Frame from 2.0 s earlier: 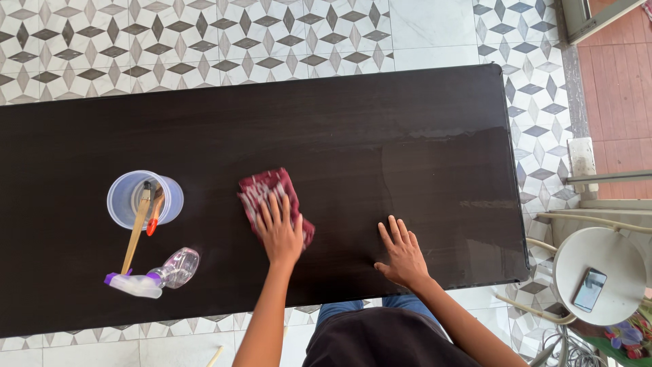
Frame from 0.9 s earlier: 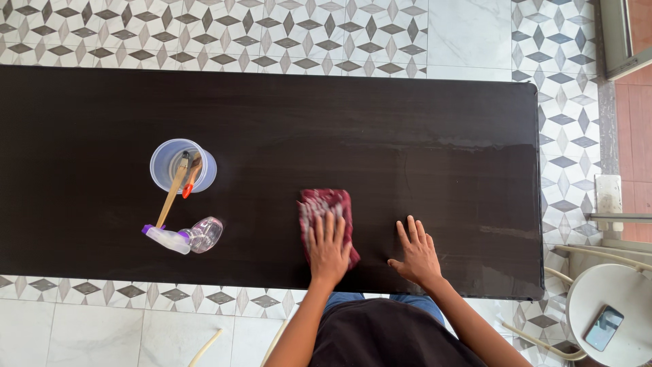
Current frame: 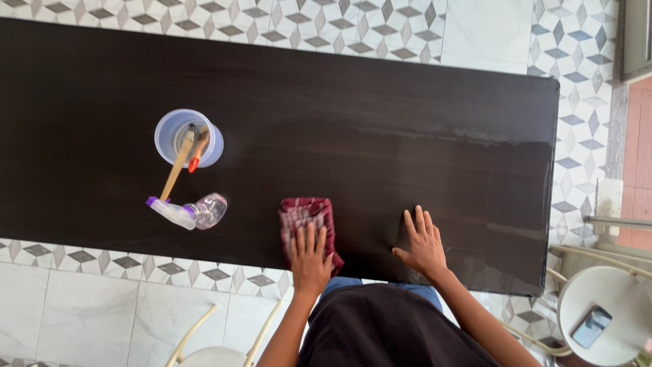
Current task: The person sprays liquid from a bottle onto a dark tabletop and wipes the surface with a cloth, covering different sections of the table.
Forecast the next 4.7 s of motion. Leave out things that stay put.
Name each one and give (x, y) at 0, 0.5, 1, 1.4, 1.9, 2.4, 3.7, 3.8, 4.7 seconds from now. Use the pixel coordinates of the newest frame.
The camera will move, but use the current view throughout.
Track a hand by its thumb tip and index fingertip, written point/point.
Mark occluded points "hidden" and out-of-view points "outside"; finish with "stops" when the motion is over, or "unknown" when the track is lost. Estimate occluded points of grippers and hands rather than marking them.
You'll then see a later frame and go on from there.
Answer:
red and white checked cloth: (308, 232) (262, 204) (253, 193) (302, 182) (278, 140) (276, 164) (330, 177) (329, 200) (330, 193)
left hand: (333, 254)/(321, 227) (292, 211)/(271, 194) (283, 196)/(260, 181) (330, 198)/(315, 175) (306, 149)/(287, 130) (301, 175)/(284, 155) (353, 198)/(344, 172) (352, 218)/(343, 191) (352, 212)/(345, 185)

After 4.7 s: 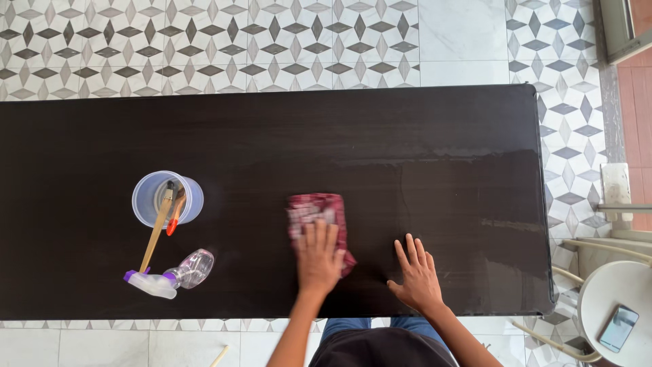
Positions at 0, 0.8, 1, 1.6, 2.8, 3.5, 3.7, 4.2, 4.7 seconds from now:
red and white checked cloth: (318, 231) (301, 235) (250, 208) (265, 254) (274, 284) (354, 284) (359, 280) (419, 257) (380, 281)
left hand: (342, 248)/(331, 222) (326, 252)/(313, 228) (285, 212)/(265, 195) (296, 261)/(276, 242) (308, 282)/(282, 271) (310, 284)/(285, 251) (299, 278)/(276, 236) (300, 274)/(270, 234) (301, 275)/(276, 229)
right hand: (389, 283)/(397, 239) (388, 283)/(397, 240) (388, 284)/(396, 241) (392, 283)/(399, 242) (410, 281)/(406, 245) (340, 308)/(343, 271) (338, 306)/(349, 269) (400, 251)/(424, 232) (366, 301)/(381, 267)

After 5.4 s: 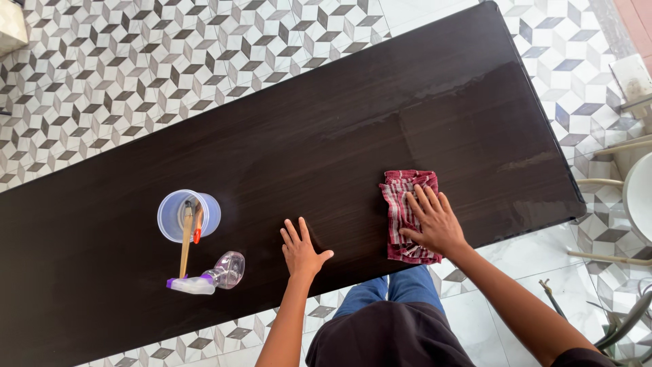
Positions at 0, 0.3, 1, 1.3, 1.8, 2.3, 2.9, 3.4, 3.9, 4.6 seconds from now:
red and white checked cloth: (412, 215) (412, 214) (408, 247) (408, 211) (409, 218) (371, 195) (364, 170) (348, 171) (402, 163) (446, 205)
left hand: (332, 253)/(299, 218) (333, 253)/(300, 218) (331, 249)/(295, 213) (330, 248)/(294, 213) (325, 243)/(289, 207) stops
right hand: (400, 229)/(411, 191) (396, 220)/(401, 189) (399, 253)/(396, 226) (390, 205)/(401, 180) (400, 219)/(399, 192) (360, 196)/(355, 171) (353, 172)/(351, 148) (337, 173)/(332, 148) (391, 161)/(395, 136) (432, 198)/(446, 176)

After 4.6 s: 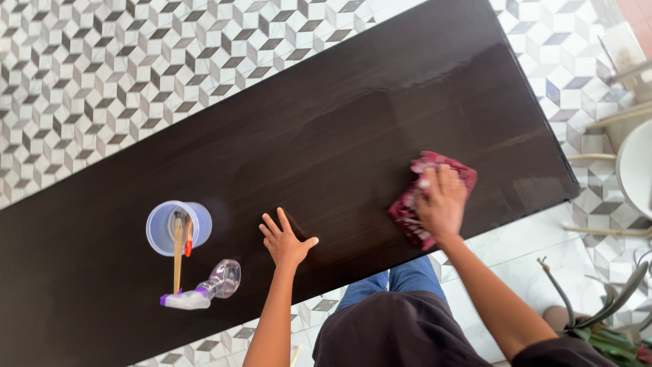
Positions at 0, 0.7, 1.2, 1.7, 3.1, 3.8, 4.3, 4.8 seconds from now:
red and white checked cloth: (433, 198) (478, 197) (485, 211) (454, 193) (416, 130) (445, 137) (484, 156) (455, 196)
left hand: (315, 240)/(277, 209) (351, 231)/(315, 198) (393, 216)/(358, 178) stops
right hand: (419, 191)/(431, 168) (465, 192)/(483, 170) (476, 219)/(480, 191) (441, 193)/(443, 166) (404, 133)/(402, 106) (430, 141)/(431, 113) (472, 156)/(479, 129) (441, 201)/(437, 173)

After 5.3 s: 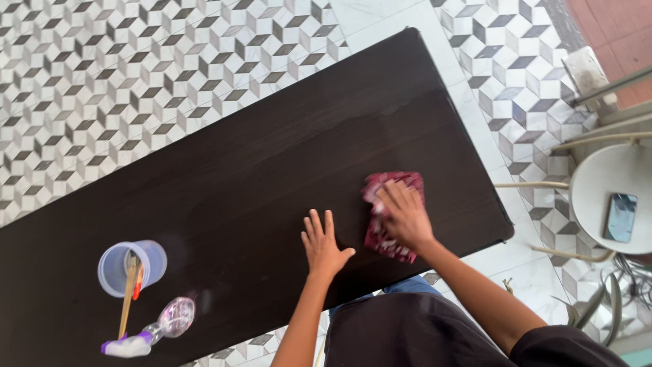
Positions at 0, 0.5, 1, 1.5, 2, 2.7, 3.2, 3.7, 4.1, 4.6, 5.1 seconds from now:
red and white checked cloth: (393, 215) (461, 216) (450, 235) (443, 205) (463, 188) (455, 166) (447, 184) (413, 153) (441, 135) (419, 178) (389, 160)
left hand: (353, 251)/(325, 210) (360, 253)/(339, 209) (360, 253)/(339, 209) (369, 249)/(346, 205) (377, 241)/(352, 196) (378, 237)/(352, 193) (378, 237)/(353, 193) (378, 238)/(352, 194) (379, 239)/(353, 194) (363, 238)/(336, 201) (356, 245)/(330, 206)
right hand: (382, 217)/(380, 190) (452, 214)/(464, 189) (442, 237)/(451, 211) (433, 202)/(446, 178) (457, 183)/(473, 160) (448, 162)/(461, 137) (438, 182)/(444, 155) (405, 153)/(408, 127) (432, 130)/(446, 106) (408, 176)/(413, 150) (378, 161)/(381, 133)

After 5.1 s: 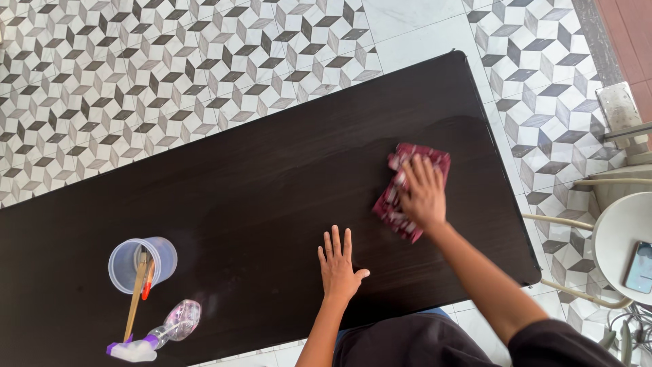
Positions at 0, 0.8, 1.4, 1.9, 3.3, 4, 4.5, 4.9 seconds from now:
red and white checked cloth: (412, 190) (413, 217) (431, 212) (464, 222) (490, 264) (419, 286) (441, 291) (427, 272)
left hand: (368, 273)/(345, 229) (367, 272)/(345, 229) (368, 270)/(345, 228) (367, 270)/(344, 228) (353, 280)/(334, 238) (336, 295)/(316, 253) stops
right hand: (400, 189)/(407, 162) (402, 215)/(406, 189) (420, 210)/(429, 184) (453, 218)/(466, 192) (479, 259)/(497, 238) (406, 281)/(420, 258) (428, 293)/(444, 272) (414, 267)/(430, 246)

